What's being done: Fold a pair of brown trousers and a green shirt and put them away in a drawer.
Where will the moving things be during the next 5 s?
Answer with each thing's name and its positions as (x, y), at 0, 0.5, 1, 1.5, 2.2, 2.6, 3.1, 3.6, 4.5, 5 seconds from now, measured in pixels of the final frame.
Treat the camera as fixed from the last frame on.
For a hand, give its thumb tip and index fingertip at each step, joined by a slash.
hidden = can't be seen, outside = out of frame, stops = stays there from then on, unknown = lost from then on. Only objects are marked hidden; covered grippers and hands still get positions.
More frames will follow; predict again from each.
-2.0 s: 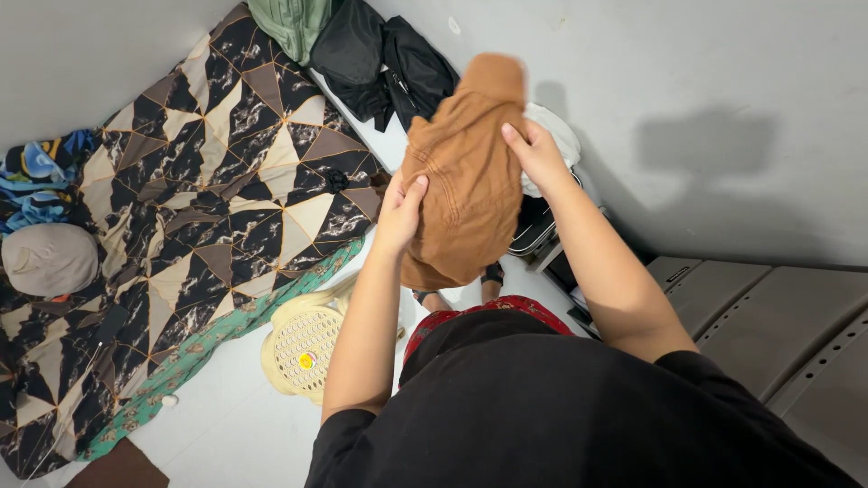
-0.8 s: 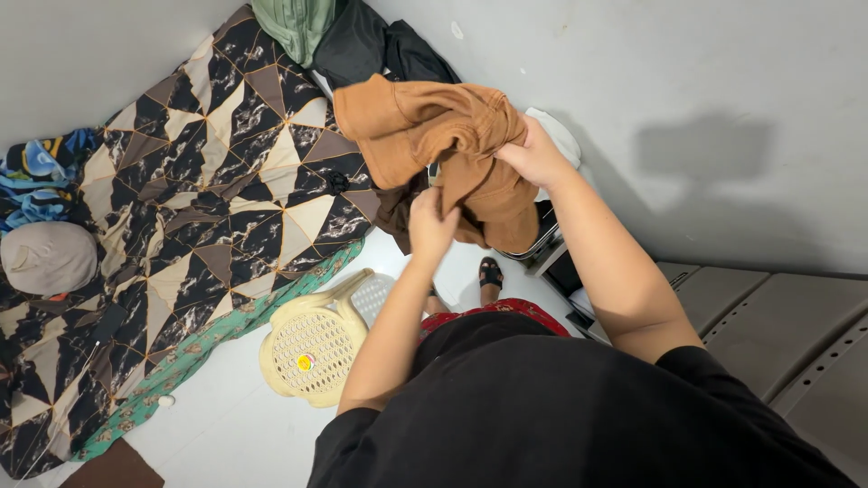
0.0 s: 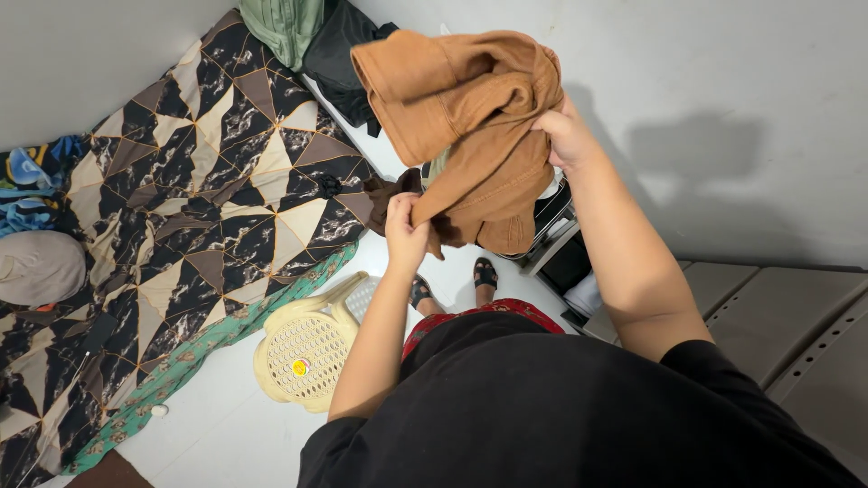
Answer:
brown trousers: (472, 136) (464, 129) (452, 149) (456, 156) (441, 165) (429, 165) (428, 184) (442, 168) (444, 166) (433, 142)
left hand: (431, 216)/(427, 203) (433, 214)/(439, 211) (455, 223)/(437, 183) (448, 219)/(439, 183) (439, 207)/(436, 187) (438, 207)/(436, 187) (419, 187)/(412, 162) (380, 156)/(389, 149) (397, 171)/(408, 156) (422, 199)/(416, 168)
right hand: (532, 120)/(514, 81) (530, 113)/(511, 69) (514, 141)/(487, 102) (517, 131)/(493, 96) (524, 174)/(505, 108) (485, 137)/(481, 79) (488, 173)/(452, 139) (519, 196)/(490, 192) (466, 203)/(483, 155) (435, 199)/(435, 154)

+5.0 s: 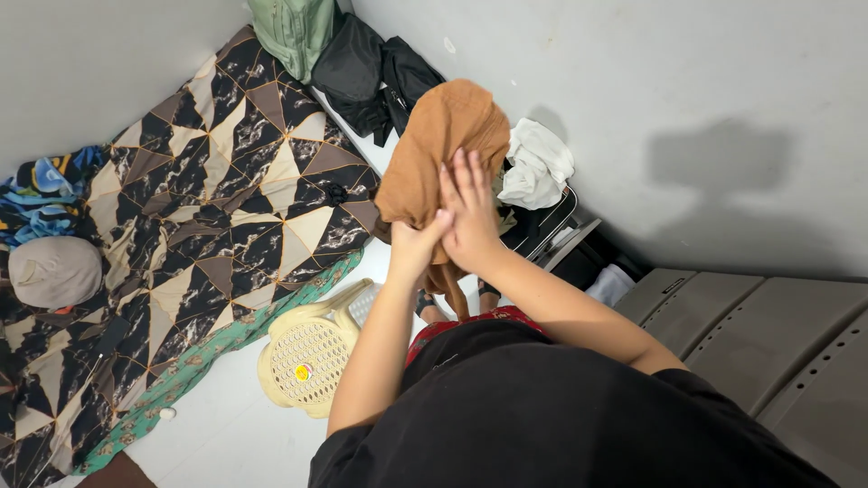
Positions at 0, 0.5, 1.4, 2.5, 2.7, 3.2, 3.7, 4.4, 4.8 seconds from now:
brown trousers: (437, 156) (457, 201) (443, 177) (463, 184) (467, 182) (435, 237) (438, 208) (433, 207) (421, 211)
left hand: (426, 212)/(421, 181) (401, 206)/(409, 177) (359, 204)/(408, 201) (421, 226)/(431, 213) (435, 215)/(442, 199) (394, 194)/(412, 186) (390, 202)/(398, 188) (393, 211)/(418, 197) (419, 224)/(418, 197)
right hand: (439, 212)/(439, 168) (523, 110)/(481, 112) (478, 166)/(466, 145) (502, 150)/(482, 148) (504, 141)/(486, 136) (514, 239)/(470, 249) (475, 236)/(502, 179) (458, 242)/(433, 187) (444, 203)/(433, 149)

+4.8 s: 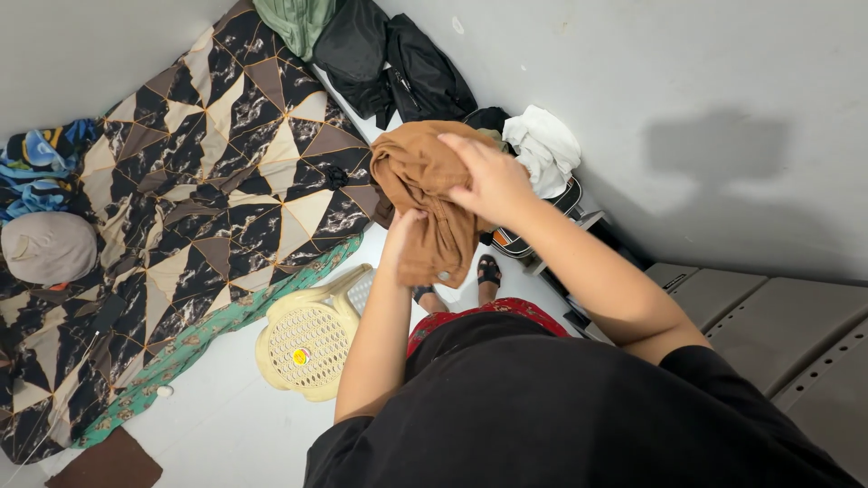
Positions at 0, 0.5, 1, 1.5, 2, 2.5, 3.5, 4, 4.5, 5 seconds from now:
brown trousers: (429, 197) (439, 172) (440, 192) (452, 213) (464, 199) (452, 186) (520, 213) (529, 279) (592, 319) (615, 297)
left hand: (425, 209)/(425, 182) (383, 183)/(408, 161) (407, 221)/(403, 192) (400, 236)/(413, 199) (431, 236)/(426, 202) (423, 220)/(410, 194) (479, 248)/(479, 220) (478, 277)/(494, 257) (555, 314)/(557, 296) (600, 293)/(599, 272)
right hand: (453, 189)/(444, 131) (447, 256)/(421, 228) (473, 239)/(463, 203) (506, 172)/(480, 170) (551, 143)/(509, 140) (517, 197)/(504, 166) (531, 247)/(507, 225) (670, 324)/(665, 300) (624, 370)/(615, 340) (639, 328)/(642, 320)

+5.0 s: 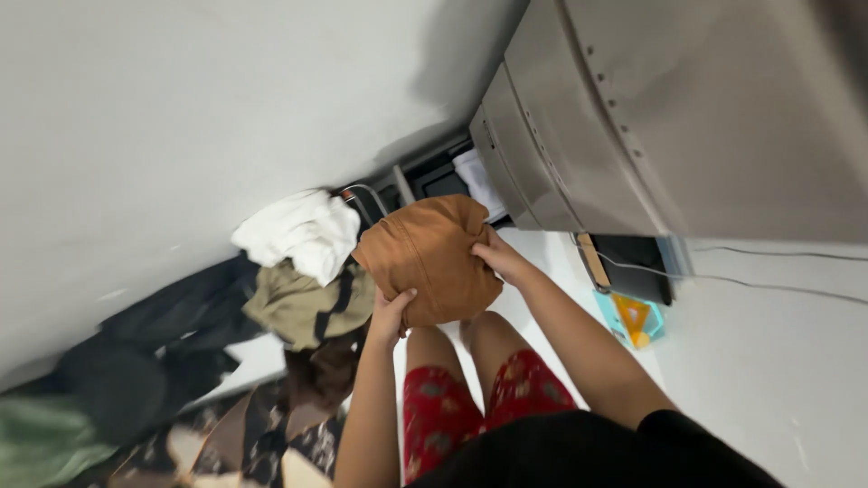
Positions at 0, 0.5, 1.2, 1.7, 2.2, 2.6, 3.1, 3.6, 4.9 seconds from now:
brown trousers: (429, 260) (435, 178) (435, 164) (432, 173) (438, 166) (448, 166) (453, 160) (452, 164) (445, 147)
left hand: (412, 289)/(398, 268) (425, 189)/(412, 177) (432, 178)/(428, 172) (431, 185)/(439, 182) (444, 174)/(450, 172) (445, 178)/(452, 173) (472, 168)/(471, 166) (449, 157)/(450, 155) (446, 156)/(440, 158)
right hand: (469, 246)/(470, 222) (465, 168)/(467, 158) (452, 181)/(463, 161) (453, 208)/(449, 203) (448, 207)/(447, 193) (439, 237)/(444, 230) (436, 240)/(432, 234) (455, 204)/(452, 197) (456, 190)/(459, 168)

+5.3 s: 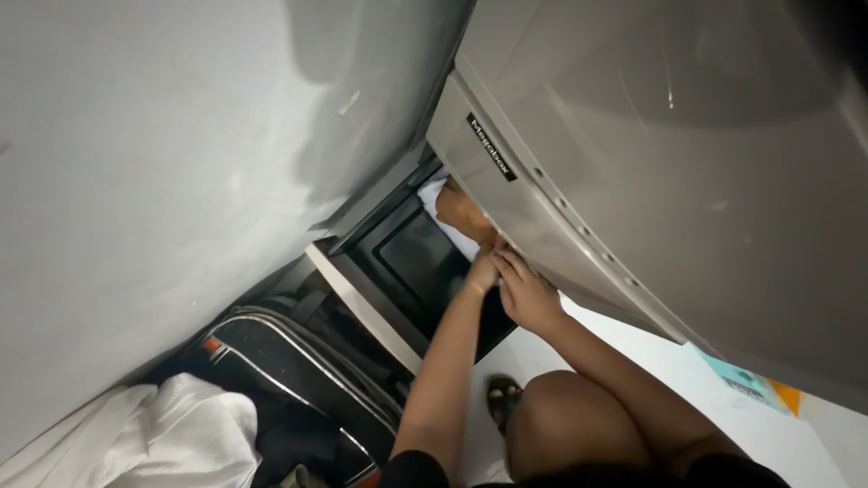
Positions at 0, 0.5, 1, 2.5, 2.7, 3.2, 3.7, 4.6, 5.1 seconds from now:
brown trousers: (464, 214) (462, 209) (518, 263) stops
left hand: (498, 236)/(497, 234) (471, 208)/(455, 213) (457, 288)/(447, 276) outside outside outside outside unknown
right hand: (502, 283)/(494, 256) (498, 289)/(501, 244) (499, 322)/(484, 317) (194, 441)/(174, 449) (198, 447)/(184, 439) outside unknown

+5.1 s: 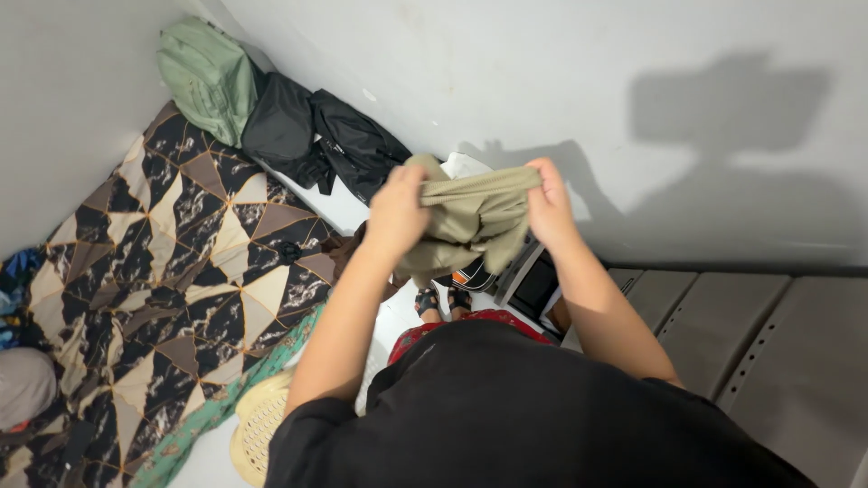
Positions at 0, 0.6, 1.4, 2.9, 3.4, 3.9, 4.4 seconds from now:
olive green shirt: (471, 214) (425, 208) (403, 210) (459, 206) (466, 224) (480, 212) (453, 220)
left hand: (424, 208)/(424, 181) (338, 227)/(338, 219) (328, 227)/(322, 221) (418, 236)/(411, 201) (427, 193)/(450, 204) (468, 226)/(472, 204) (390, 248)/(395, 227)
right hand: (524, 186)/(519, 175) (504, 179)/(498, 162) (475, 162)/(476, 156) (505, 142)/(480, 135) (471, 181)/(454, 173) (504, 164)/(484, 163) (516, 140)/(503, 138)

